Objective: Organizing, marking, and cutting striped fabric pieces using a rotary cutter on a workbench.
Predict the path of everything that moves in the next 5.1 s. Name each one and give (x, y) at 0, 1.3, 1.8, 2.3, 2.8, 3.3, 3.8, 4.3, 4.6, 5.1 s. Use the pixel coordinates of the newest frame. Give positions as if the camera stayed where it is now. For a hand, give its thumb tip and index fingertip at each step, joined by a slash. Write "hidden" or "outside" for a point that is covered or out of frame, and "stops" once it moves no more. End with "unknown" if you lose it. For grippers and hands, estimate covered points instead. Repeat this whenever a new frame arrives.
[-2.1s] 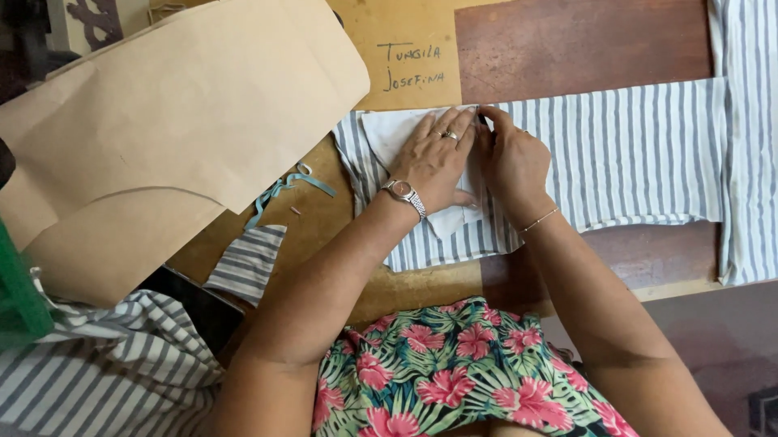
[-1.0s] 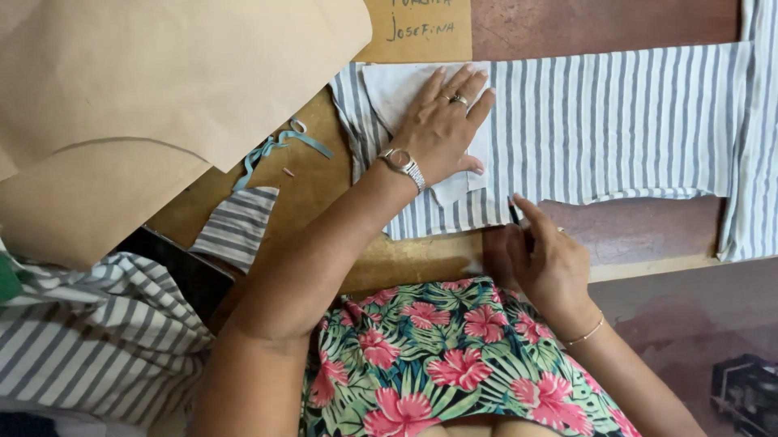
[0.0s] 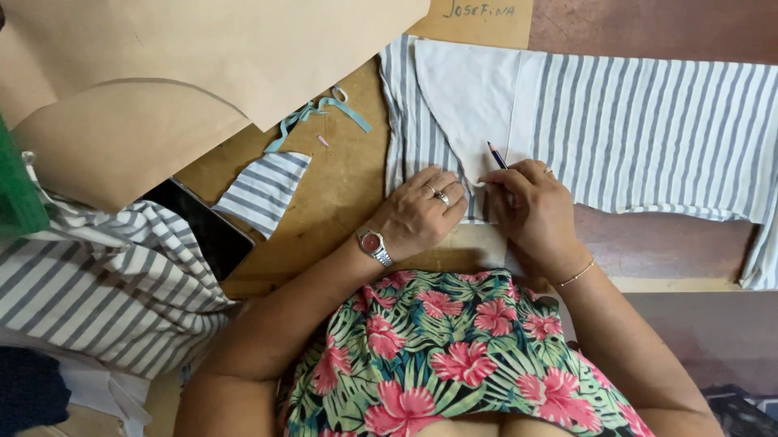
dark blue pencil: (498, 159) (489, 171) (504, 160) (476, 142) (452, 150) (467, 188) (476, 206) (505, 199) (488, 133) (519, 11)
left hand: (467, 201)/(462, 200) (457, 170)/(464, 167) (459, 214)/(472, 200) (443, 170)/(443, 122) (445, 195)/(445, 119) (449, 200)/(458, 127) (459, 227)/(471, 148) (462, 221)/(476, 155) (454, 179)/(450, 127) (438, 174)/(417, 112)
right hand: (491, 188)/(490, 180) (479, 207)/(478, 191) (509, 188)/(494, 169) (489, 156)/(483, 131) (456, 154)/(451, 142) (473, 195)/(473, 183) (481, 216)/(481, 203) (512, 215)/(514, 188) (483, 142)/(480, 130) (503, 61)/(500, 45)

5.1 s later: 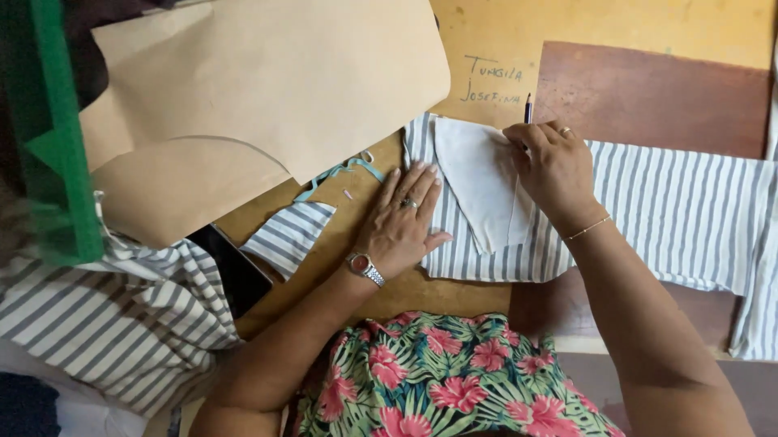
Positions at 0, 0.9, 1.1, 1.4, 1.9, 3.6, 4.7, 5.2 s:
white fabric pattern piece: (486, 180) (552, 75) (561, 60) stops
dark blue pencil: (529, 114) (559, 137) (564, 140) (576, 149) (622, 88) (586, 80) stops
yellow electric rotary cutter: hidden hidden hidden hidden hidden hidden (578, 384) (578, 336)
left hand: (455, 236)/(440, 182) (468, 224)/(448, 174) (471, 224)/(449, 176) (531, 201)/(539, 165) (539, 206)/(527, 134) (532, 211)/(527, 141) (520, 267)/(517, 277) (514, 272)/(509, 280)

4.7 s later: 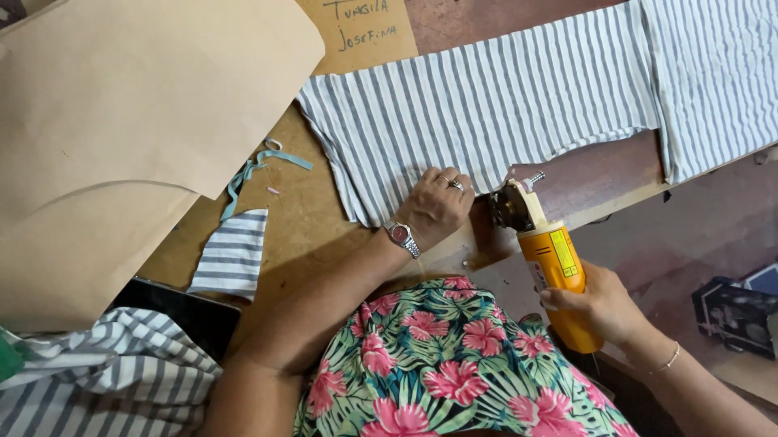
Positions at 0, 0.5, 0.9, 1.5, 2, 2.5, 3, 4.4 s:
yellow electric rotary cutter: (551, 261) (533, 219) (516, 173) (486, 80) (591, 102) (556, 197) (549, 209) (553, 213)
left hand: (458, 182)/(459, 192) (456, 189)/(455, 198) (451, 186)/(449, 197) (449, 188)/(449, 198) (451, 192)/(447, 179) (405, 201)/(410, 199) (401, 210)/(405, 212) (401, 210)/(412, 207)
right hand: (544, 294)/(550, 286) (521, 250)/(537, 244) (502, 202)/(518, 200) (478, 111)/(485, 110) (634, 124)/(542, 117) (584, 237)/(560, 219) (570, 246)/(575, 226) (572, 253)/(574, 231)

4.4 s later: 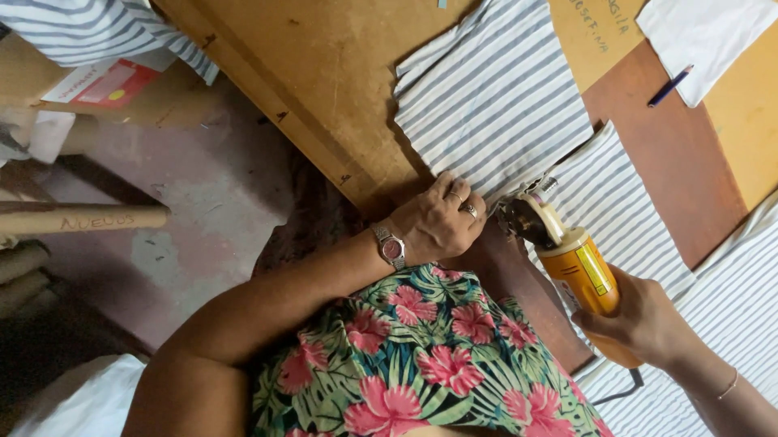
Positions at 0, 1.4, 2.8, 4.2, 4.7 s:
yellow electric rotary cutter: (577, 273) (568, 262) (514, 210) (527, 267) (515, 215)
curved striped fabric offcut: hidden hidden (393, 126) (444, 177) (443, 172)
left hand: (463, 192)/(474, 196) (453, 200)/(462, 206) (458, 241)/(468, 233) (432, 207)/(423, 213) (433, 231)/(424, 242)
right hand: (574, 319)/(583, 299) (565, 306)/(574, 273) (516, 255)/(521, 220) (497, 307)/(510, 289) (490, 253)/(505, 237)

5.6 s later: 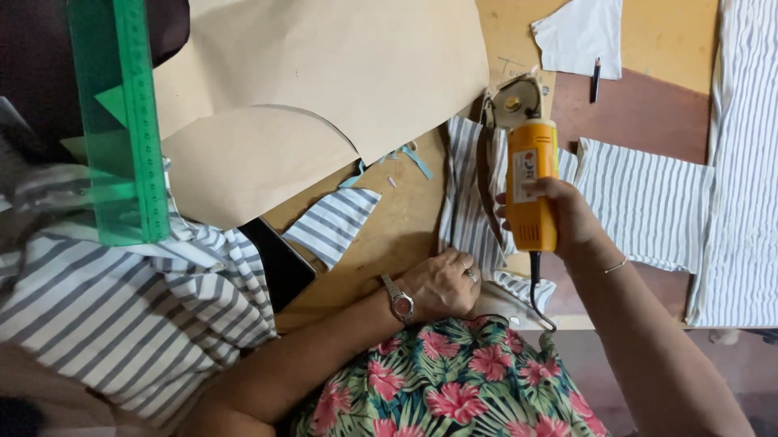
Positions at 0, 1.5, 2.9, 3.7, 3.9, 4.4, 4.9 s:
yellow electric rotary cutter: (530, 168) (759, 200) (751, 222) stops
tapered striped fabric panel: (562, 170) (473, 169) (512, 176) stops
curved striped fabric offcut: (469, 218) (426, 229) stops
left hand: (478, 273)/(467, 280) (451, 214)/(430, 156) (561, 129)/(572, 124) (555, 128)/(572, 122) (573, 132)/(592, 125) (645, 171)/(654, 161) (560, 179)/(573, 171)
right hand: (527, 188)/(509, 176) (715, 226)/(761, 206) (545, 238)/(572, 224) (563, 250)/(573, 242) (581, 274)/(583, 267) (571, 270)/(583, 256) (543, 283)/(567, 231)

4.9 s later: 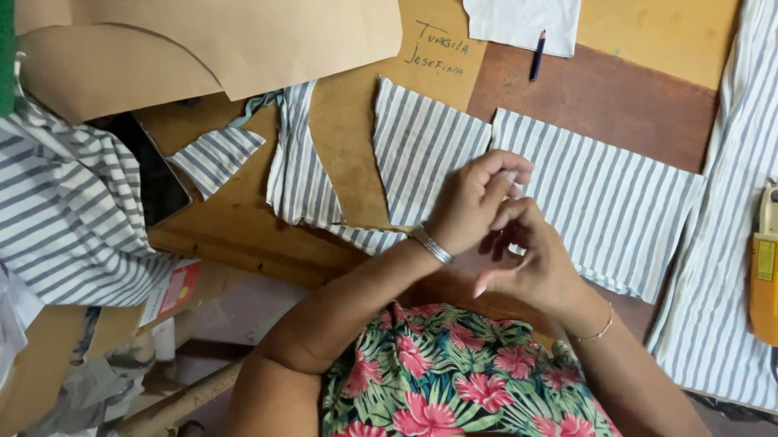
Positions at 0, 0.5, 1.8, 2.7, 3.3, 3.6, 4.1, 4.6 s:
tapered striped fabric panel: (423, 146) (419, 168) (551, 194) (566, 188) (575, 183) (621, 170) stops
left hand: (504, 169)/(521, 161) (372, 109)/(396, 95) (482, 139)/(473, 137) (484, 141)/(470, 144) (484, 142)/(478, 120) (509, 203)/(523, 168) (522, 221)/(526, 164) (554, 256)/(549, 247)
right hand: (461, 278)/(503, 228) (458, 135)/(459, 120) (584, 180)/(609, 169) (584, 179)/(607, 179) (584, 181)/(610, 178) (523, 183)/(538, 152) (580, 216)/(598, 176) (602, 263)/(607, 255)

